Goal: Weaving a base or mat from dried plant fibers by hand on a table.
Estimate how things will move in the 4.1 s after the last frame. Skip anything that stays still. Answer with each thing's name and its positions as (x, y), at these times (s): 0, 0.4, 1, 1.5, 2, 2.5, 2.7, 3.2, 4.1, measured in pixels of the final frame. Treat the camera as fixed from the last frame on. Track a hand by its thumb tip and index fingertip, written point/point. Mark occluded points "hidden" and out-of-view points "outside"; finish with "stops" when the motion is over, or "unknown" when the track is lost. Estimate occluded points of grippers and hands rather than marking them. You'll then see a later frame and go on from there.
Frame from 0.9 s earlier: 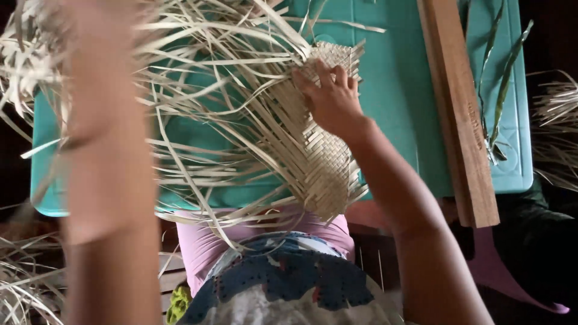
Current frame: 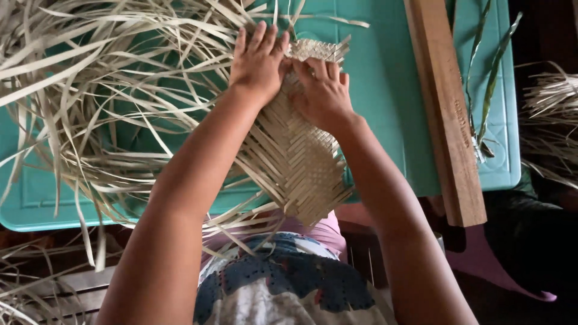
partly woven straw mat with loose strands: (305, 134) (305, 133) (306, 128) (304, 108) (303, 107) (286, 87) (278, 93) (288, 117) (301, 99)
left hand: (288, 61)/(289, 32) (294, 49)/(288, 34) (292, 140)/(292, 116) (295, 222)/(295, 157) (273, 203)/(297, 152) (294, 232)/(309, 208) (307, 192)/(319, 156) (187, 137)/(199, 120) (316, 217)/(325, 183)
right hand: (294, 97)/(290, 62) (297, 85)/(299, 58) (314, 139)/(303, 122) (296, 171)/(293, 137) (318, 203)/(307, 164) (303, 109)/(312, 103) (299, 118)/(309, 109) (320, 179)/(313, 180) (293, 157)/(287, 132)

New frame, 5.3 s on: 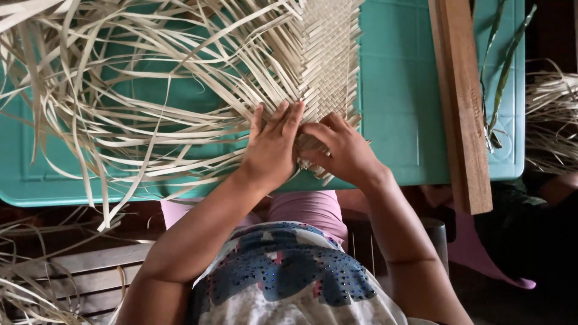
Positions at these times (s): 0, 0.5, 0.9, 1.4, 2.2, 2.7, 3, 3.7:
left hand: (292, 145)/(301, 103) (284, 146)/(303, 101) (289, 145)/(304, 103) (293, 136)/(305, 113) (292, 145)/(304, 110) (292, 138)/(305, 122) (296, 137)/(304, 138) (305, 159)/(302, 152)
right hand: (301, 154)/(304, 127) (302, 172)/(307, 128) (309, 152)/(309, 127) (331, 135)/(317, 123) (312, 150)/(311, 137) (313, 149)/(310, 141) (336, 123)/(338, 119) (320, 170)/(325, 153)

